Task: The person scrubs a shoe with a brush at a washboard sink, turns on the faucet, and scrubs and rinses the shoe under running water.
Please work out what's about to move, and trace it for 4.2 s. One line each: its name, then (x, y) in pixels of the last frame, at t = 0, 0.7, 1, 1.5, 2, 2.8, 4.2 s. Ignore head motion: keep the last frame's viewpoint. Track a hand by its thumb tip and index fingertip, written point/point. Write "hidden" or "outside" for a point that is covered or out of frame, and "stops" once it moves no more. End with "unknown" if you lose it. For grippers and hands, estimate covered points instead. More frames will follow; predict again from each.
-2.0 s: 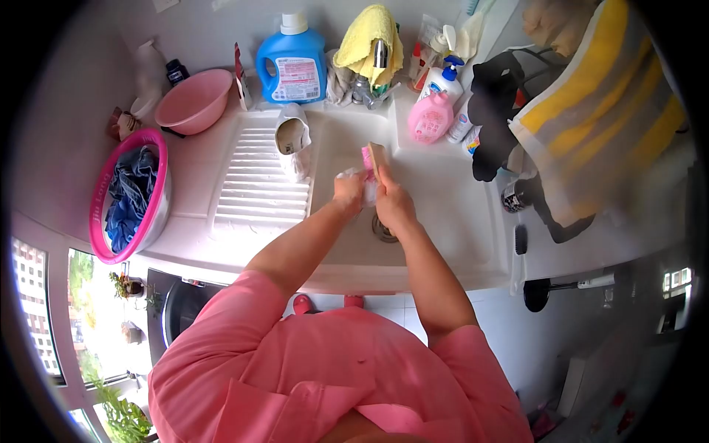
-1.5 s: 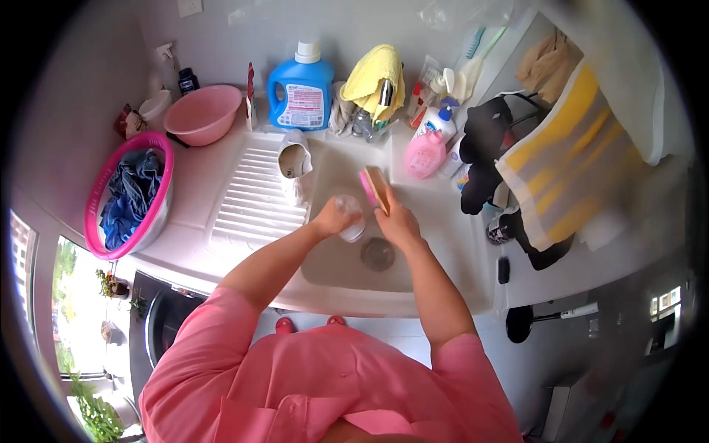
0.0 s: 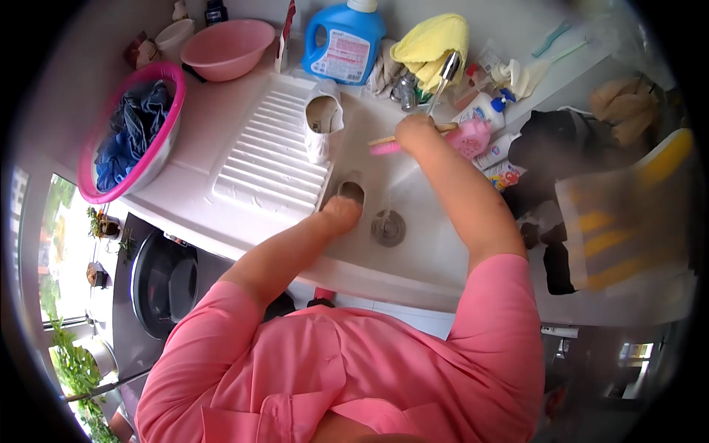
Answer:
white slip-on shoe: (351, 190) (364, 174) (366, 181) (365, 187) (361, 189) stops
wooden brush with pink bristles: (397, 142) (391, 196) (380, 206) (379, 216) (368, 213) (369, 199) (391, 210)
left hand: (350, 219)/(349, 219) (376, 198)/(371, 195) (368, 202)/(371, 206) (359, 237)/(359, 235) (357, 243)/(363, 239) (362, 240)/(369, 229) (363, 211)/(362, 210)
right hand: (410, 139)/(410, 135) (392, 211)/(394, 196) (384, 220)/(382, 205) (380, 220)/(373, 209) (369, 212)/(367, 202) (371, 196)/(367, 187) (404, 219)/(405, 200)

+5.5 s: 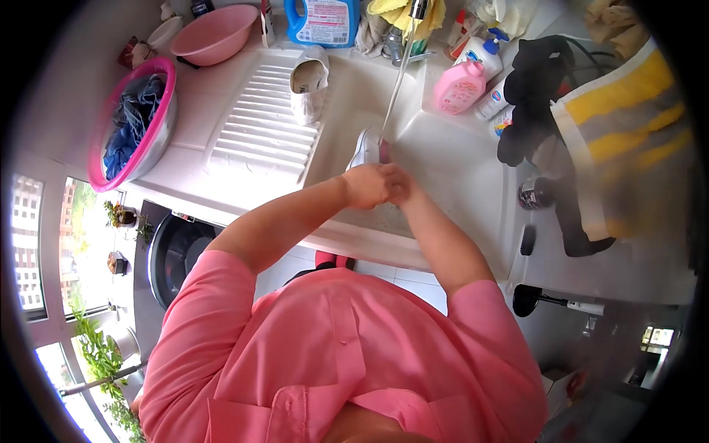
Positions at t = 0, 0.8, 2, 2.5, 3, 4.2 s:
white slip-on shoe: (368, 153) (370, 173) (366, 158) (366, 159) (362, 154) (372, 153)
wooden brush with pink bristles: (385, 155) (378, 160) (373, 143) (374, 138) (378, 153) (397, 173)
left hand: (383, 197)/(392, 193) (375, 170)/(369, 160) (365, 156)/(373, 159) (369, 156)/(375, 160) (360, 147)/(363, 150) (365, 142)/(370, 150)
right hand: (372, 160)/(362, 170) (391, 170)/(388, 160) (376, 146)/(372, 147) (375, 135)/(372, 136) (382, 160)/(376, 156) (390, 149)/(380, 156)

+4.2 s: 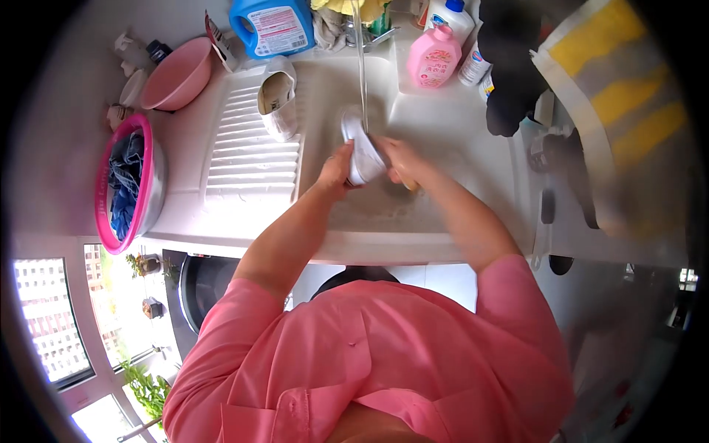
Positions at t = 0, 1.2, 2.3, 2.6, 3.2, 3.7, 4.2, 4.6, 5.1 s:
white slip-on shoe: (361, 150) (356, 148) (357, 130) (358, 130) (341, 122) (343, 127) (362, 139) (354, 143) (364, 152)
wooden brush with pink bristles: (392, 164) (388, 163) (386, 153) (380, 149) (381, 160) (387, 145) (395, 156) (377, 151) (378, 132)
left hand: (351, 141)/(359, 147) (349, 134)/(360, 141) (359, 122)/(360, 133) (359, 125)/(376, 136) (362, 121)/(352, 136) (357, 128)/(362, 137) (367, 124)/(379, 122) (342, 131)/(366, 125) (353, 134)/(374, 138)
right hand: (378, 142)/(371, 150) (395, 165)/(387, 172) (398, 160)/(387, 153) (388, 155)/(384, 144) (397, 169)/(395, 151) (400, 167)/(399, 146) (418, 183)/(405, 158) (400, 169)/(392, 147) (386, 143)/(386, 132)

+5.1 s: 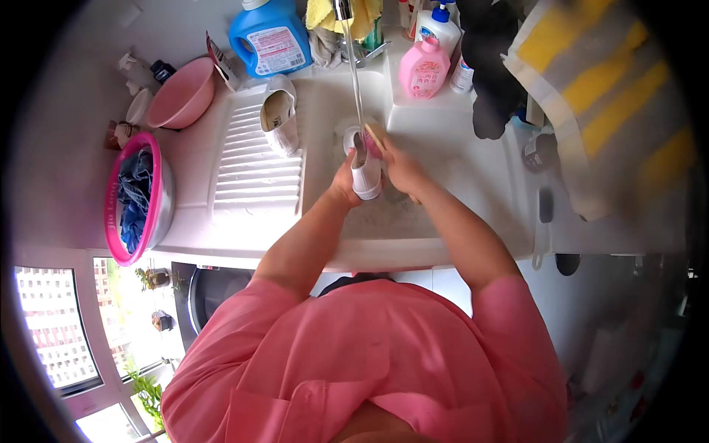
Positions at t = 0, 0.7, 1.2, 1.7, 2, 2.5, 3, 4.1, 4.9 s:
white slip-on shoe: (363, 164) (351, 179) (359, 179) (356, 175) (366, 186) (365, 150) (353, 129) (347, 177) (343, 146)
wooden brush with pink bristles: (376, 144) (359, 155) (359, 150) (366, 159) (366, 148) (399, 163) (401, 152) (367, 145) (392, 181)
left hand: (352, 147)/(373, 150) (347, 158)/(361, 169) (352, 159)/(364, 176) (344, 158)/(353, 169) (358, 164)/(370, 181) (370, 156)/(355, 151) (365, 140)/(368, 136) (344, 161)/(359, 169) (334, 184)/(310, 150)
right hand: (383, 154)/(384, 143) (363, 164)/(362, 150) (363, 153)/(359, 148) (366, 159)/(363, 165) (370, 153)/(368, 146) (408, 174)/(409, 159) (409, 169)/(413, 150) (361, 163)/(378, 135) (361, 158)/(364, 145)

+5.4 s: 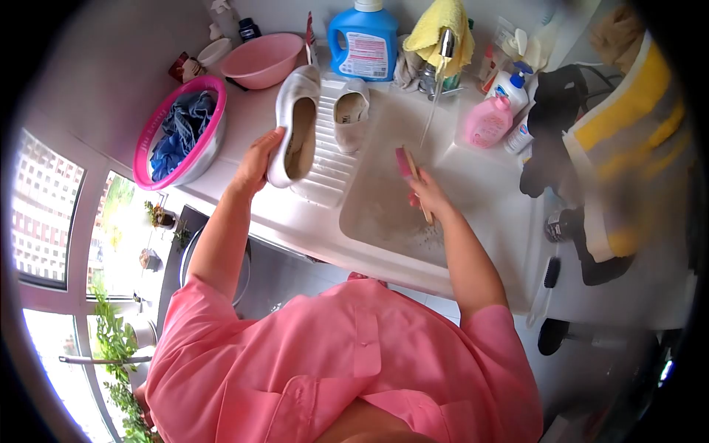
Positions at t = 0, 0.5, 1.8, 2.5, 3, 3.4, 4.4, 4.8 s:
white slip-on shoe: (296, 125) (270, 156) stops
white slip-on shoe: (351, 114) (351, 114) (354, 144) (390, 172) (400, 181) (403, 181) (405, 195) (404, 194)
wooden brush with pink bristles: (411, 174) (416, 178) (381, 150) (426, 181) (417, 195) (425, 206) (412, 168) (409, 166)
left hand: (277, 126)/(293, 130) (251, 150)/(248, 156) (367, 183)/(341, 153) (379, 164)/(393, 167) (391, 166)/(396, 179) (396, 165)/(400, 175) (405, 195)/(409, 191) (401, 198)/(403, 199)
right hand: (410, 181)/(410, 172) (420, 173)/(412, 179) (370, 144)/(376, 139) (438, 202)/(438, 181) (411, 182)/(407, 182) (411, 180)/(407, 184) (416, 173)/(417, 168) (414, 173)/(414, 170)

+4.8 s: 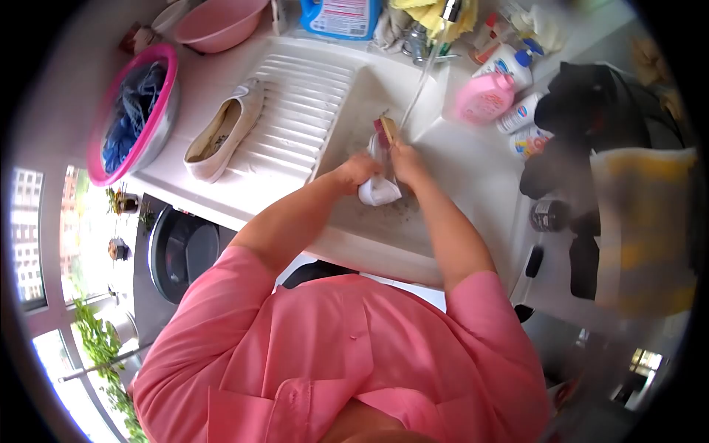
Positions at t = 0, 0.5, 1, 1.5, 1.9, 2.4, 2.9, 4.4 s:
white slip-on shoe: (380, 168) (377, 171) (377, 157) (379, 162) (375, 153) (372, 160) stops
wooden brush with pink bristles: (387, 137) (381, 139) (388, 156) (392, 138) (398, 135) (389, 134) (387, 146) (396, 173)
left hand: (377, 173)/(379, 174) (377, 172)/(367, 155) (377, 160)/(365, 147) (377, 160)/(372, 147) (367, 149)/(371, 146) (374, 148)/(381, 155) (379, 157)/(374, 148) (374, 145)/(364, 143)

